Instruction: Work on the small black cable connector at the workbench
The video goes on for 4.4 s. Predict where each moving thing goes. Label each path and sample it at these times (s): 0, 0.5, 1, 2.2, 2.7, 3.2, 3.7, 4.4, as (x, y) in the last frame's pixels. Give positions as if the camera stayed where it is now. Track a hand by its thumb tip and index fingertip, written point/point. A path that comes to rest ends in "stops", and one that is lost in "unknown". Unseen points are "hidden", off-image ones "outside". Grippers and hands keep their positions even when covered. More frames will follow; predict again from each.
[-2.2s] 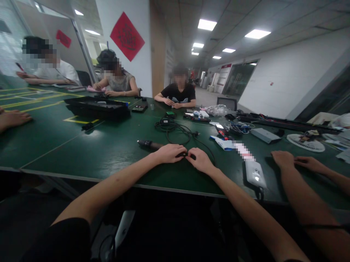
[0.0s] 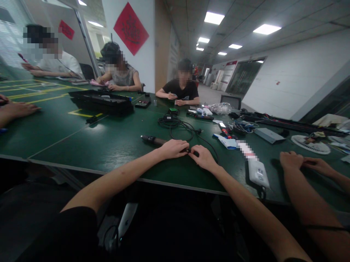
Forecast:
dark electric screwdriver: (160, 143) (160, 142) (160, 142) (134, 134) (83, 137) (90, 134) (93, 136) (93, 136)
black power cable with connector: (189, 151) (190, 151) (190, 151) (166, 133) (122, 124) (134, 129) (130, 134) (133, 132)
left hand: (187, 153)/(187, 150) (186, 153)/(188, 151) (186, 152)/(188, 150) (162, 134)/(162, 133) (120, 123)/(116, 123) (133, 127)/(131, 128) (184, 154)/(184, 150) (174, 148)/(166, 147)
right hand: (190, 154)/(192, 155) (190, 154)/(192, 155) (190, 154)/(192, 155) (195, 150)/(194, 150) (195, 151)/(193, 150) (194, 151)/(193, 152) (195, 151)/(193, 152) (174, 148)/(176, 146)

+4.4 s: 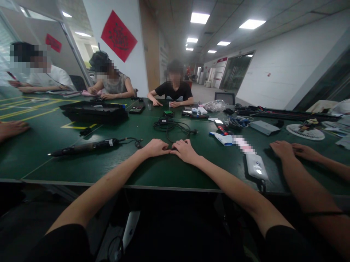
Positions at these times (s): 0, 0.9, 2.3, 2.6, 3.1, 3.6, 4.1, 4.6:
dark electric screwdriver: (87, 148) (131, 150) (151, 149) stops
black power cable with connector: (128, 140) (171, 152) (187, 152) (186, 152) stops
left hand: (171, 151)/(164, 150) (177, 155)/(174, 151) (178, 155)/(178, 151) (178, 155)/(178, 152) (176, 156)/(178, 153) (177, 155)/(178, 152) (178, 155)/(178, 152) (179, 154)/(182, 151)
right hand: (171, 151)/(173, 149) (214, 149)/(213, 149) (197, 157)/(198, 157) (189, 164)/(190, 164) (180, 158)/(180, 158) (182, 155)/(182, 155) stops

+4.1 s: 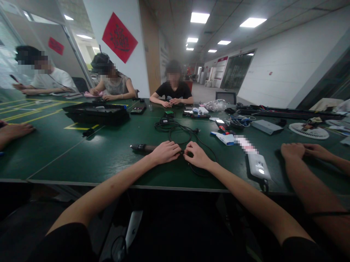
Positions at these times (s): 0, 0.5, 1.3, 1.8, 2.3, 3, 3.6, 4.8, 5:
left hand: (179, 155)/(179, 152) (180, 154)/(183, 151) (180, 155)/(185, 151) (180, 154)/(186, 149) (180, 154)/(187, 148) stops

